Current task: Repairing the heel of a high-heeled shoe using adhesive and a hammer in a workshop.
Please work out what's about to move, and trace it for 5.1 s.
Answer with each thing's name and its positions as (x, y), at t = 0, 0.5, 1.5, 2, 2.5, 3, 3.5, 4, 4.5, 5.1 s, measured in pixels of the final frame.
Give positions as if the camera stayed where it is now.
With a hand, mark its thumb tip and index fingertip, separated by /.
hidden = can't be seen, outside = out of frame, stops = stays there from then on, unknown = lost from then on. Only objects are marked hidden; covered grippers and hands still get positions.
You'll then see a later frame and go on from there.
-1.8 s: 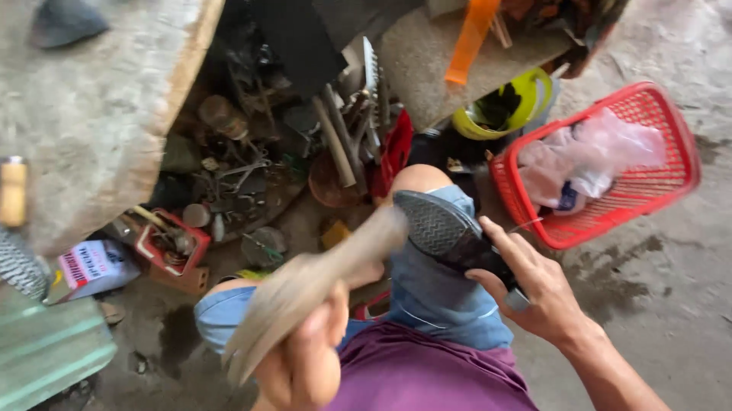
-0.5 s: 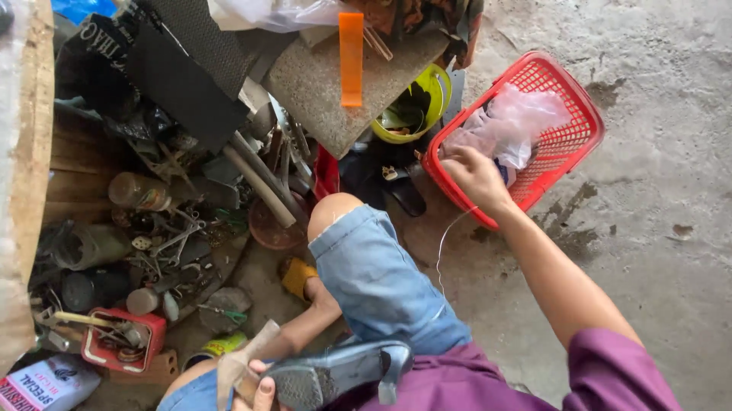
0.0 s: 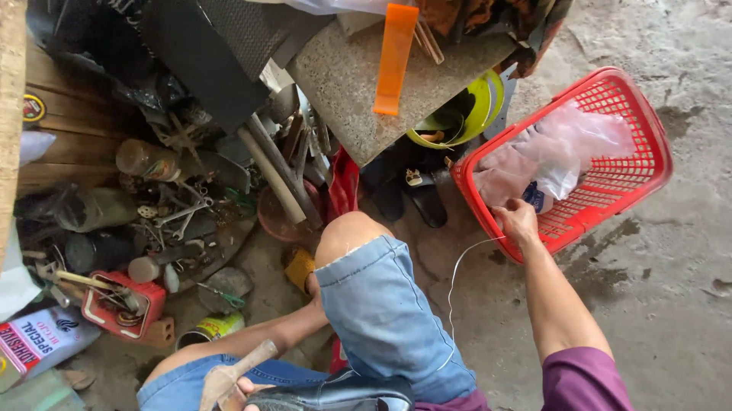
claw hammer with wooden handle: (238, 383) (251, 384) (269, 390) (268, 381) (232, 372) (200, 399) outside (282, 388) (261, 410) (262, 357)
black high-heeled shoe: (341, 405) (356, 406) outside outside outside (379, 326) (361, 310) (365, 309) (396, 307) (400, 302)
white towel: (507, 174) (505, 179) outside (342, 295) (347, 339) stops
right hand: (490, 206)/(503, 200) (499, 205)/(502, 205) (692, 395)/outside (396, 325)/(395, 304) outside/(430, 399) (399, 363)/(402, 313) (385, 345)/(387, 293) (389, 333)/(381, 276) (417, 334)/(412, 284) (425, 323)/(408, 274)

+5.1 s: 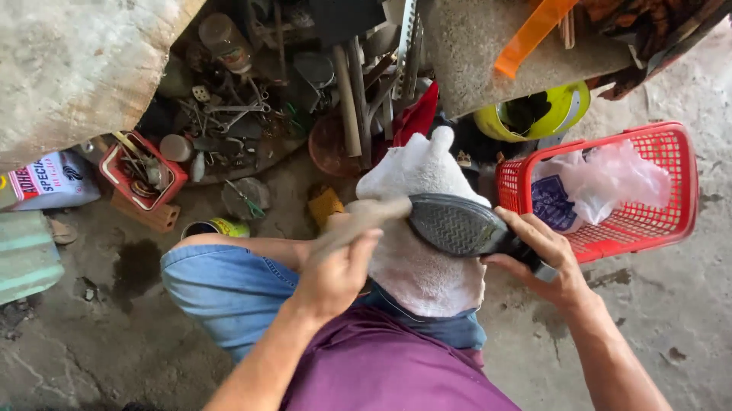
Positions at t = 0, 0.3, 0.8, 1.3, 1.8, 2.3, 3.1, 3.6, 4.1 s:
claw hammer with wooden handle: (357, 223) (367, 218) (382, 213) (351, 193) (399, 179) (418, 214) (416, 222) (392, 231) (383, 258)
black high-heeled shoe: (475, 232) (482, 231) (477, 224) (459, 219) (459, 216) (456, 218) (454, 221) (445, 207) (452, 216)
left hand: (375, 229)/(373, 225) (360, 231)/(369, 221) (376, 231)/(387, 223) (380, 201)/(398, 184) (410, 209)/(422, 173) (444, 213)/(437, 202) (438, 232)/(429, 225) (414, 239)/(405, 238) (405, 265)/(395, 247)
right hand: (488, 259)/(497, 208) (499, 256)/(505, 203) (501, 254)/(501, 197) (489, 245)/(476, 184) (480, 244)/(472, 170) (467, 244)/(471, 168) (452, 239)/(463, 167) (450, 234)/(471, 178) (455, 245)/(478, 191)

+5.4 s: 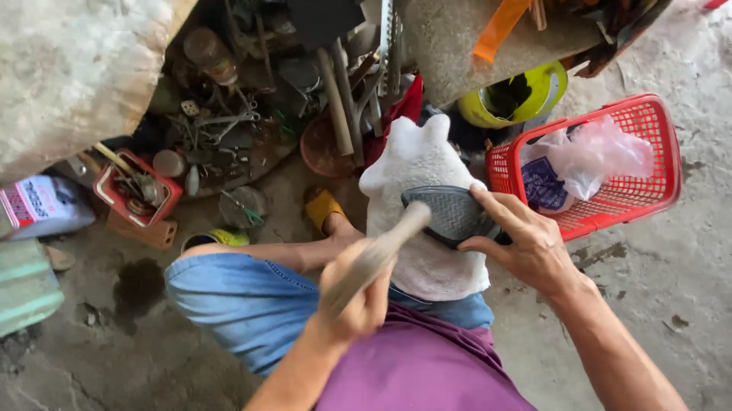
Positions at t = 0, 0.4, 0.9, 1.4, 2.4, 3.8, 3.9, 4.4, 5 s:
claw hammer with wooden handle: (372, 260) (374, 220) (374, 215) (350, 255) (414, 239) (424, 185) (416, 185) (375, 242) (372, 254)
black high-heeled shoe: (460, 219) (467, 216) (460, 212) (459, 209) (485, 181) (468, 182) (463, 181) (474, 188) (474, 180)
left hand: (388, 270)/(382, 254) (390, 232)/(379, 230) (383, 229)/(391, 212) (377, 250)/(375, 228) (419, 252)/(430, 223) (451, 194)/(440, 191) (446, 193)/(433, 192) (387, 245)/(387, 236) (385, 276)/(377, 260)
right hand: (461, 245)/(471, 188) (473, 240)/(479, 181) (451, 245)/(474, 176) (454, 245)/(461, 180) (466, 197)/(504, 156) (429, 202)/(500, 159) (430, 205)/(499, 160) (451, 208)/(500, 167) (495, 145)/(498, 134)

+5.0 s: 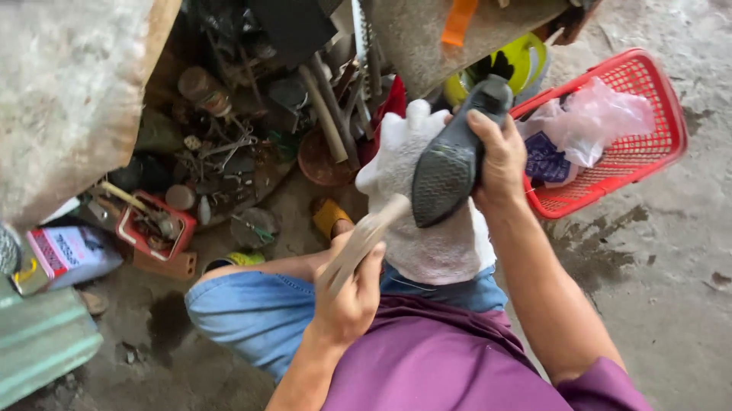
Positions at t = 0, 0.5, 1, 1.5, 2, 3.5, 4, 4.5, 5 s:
claw hammer with wooden handle: (364, 237) (389, 234) (397, 241) (411, 223) (373, 181) (346, 221) (357, 213) (320, 191) (370, 183)
black high-heeled shoe: (457, 154) (442, 156) (433, 153) (434, 150) (444, 157) (456, 151) (463, 174) (429, 169) (410, 174)
left hand: (379, 257)/(370, 243) (392, 245)/(400, 213) (410, 243)/(409, 229) (434, 214)/(431, 212) (400, 182)/(397, 184) (363, 229)/(364, 219) (376, 223)/(374, 199) (354, 196)/(354, 171) (396, 185)/(380, 184)
right hand: (470, 115)/(473, 105) (461, 118)/(470, 103) (448, 124)/(476, 95) (448, 121)/(473, 95) (461, 120)/(458, 113) (488, 119)/(499, 107) (500, 202)/(517, 154) (438, 198)/(447, 137) (424, 204)/(427, 150)

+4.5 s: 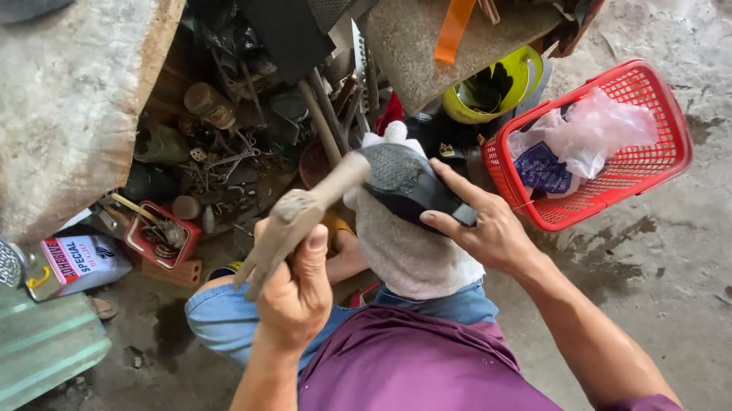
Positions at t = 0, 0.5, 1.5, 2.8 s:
claw hammer with wooden handle: (295, 217) (352, 205) (355, 182) (328, 205)
black high-heeled shoe: (414, 188) (396, 193) (419, 208) (444, 216)
left hand: (327, 222)/(329, 197) (377, 207)/(362, 205) (373, 189)/(372, 180) (352, 225)/(354, 208)
right hand: (423, 217)/(432, 157) (409, 223)/(413, 169) (432, 237)/(430, 176) (463, 248)/(466, 196)

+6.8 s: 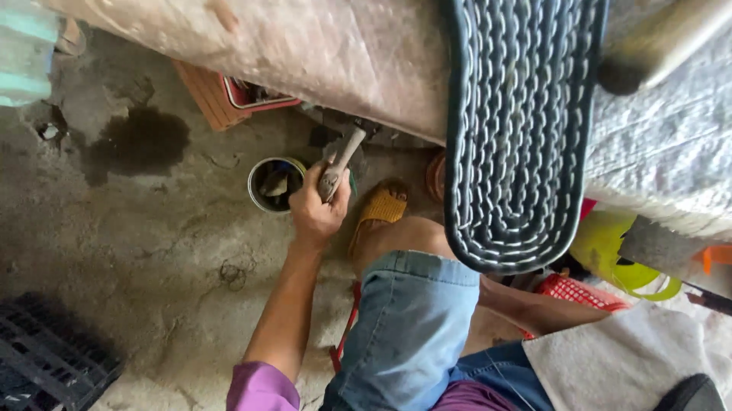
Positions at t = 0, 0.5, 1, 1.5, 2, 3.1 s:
claw hammer with wooden handle: (335, 171) (331, 170) (318, 197) outside outside outside
left hand: (346, 171)/(331, 166) (346, 166)/(329, 163) (336, 212)/(314, 218) outside/(399, 380) outside outside

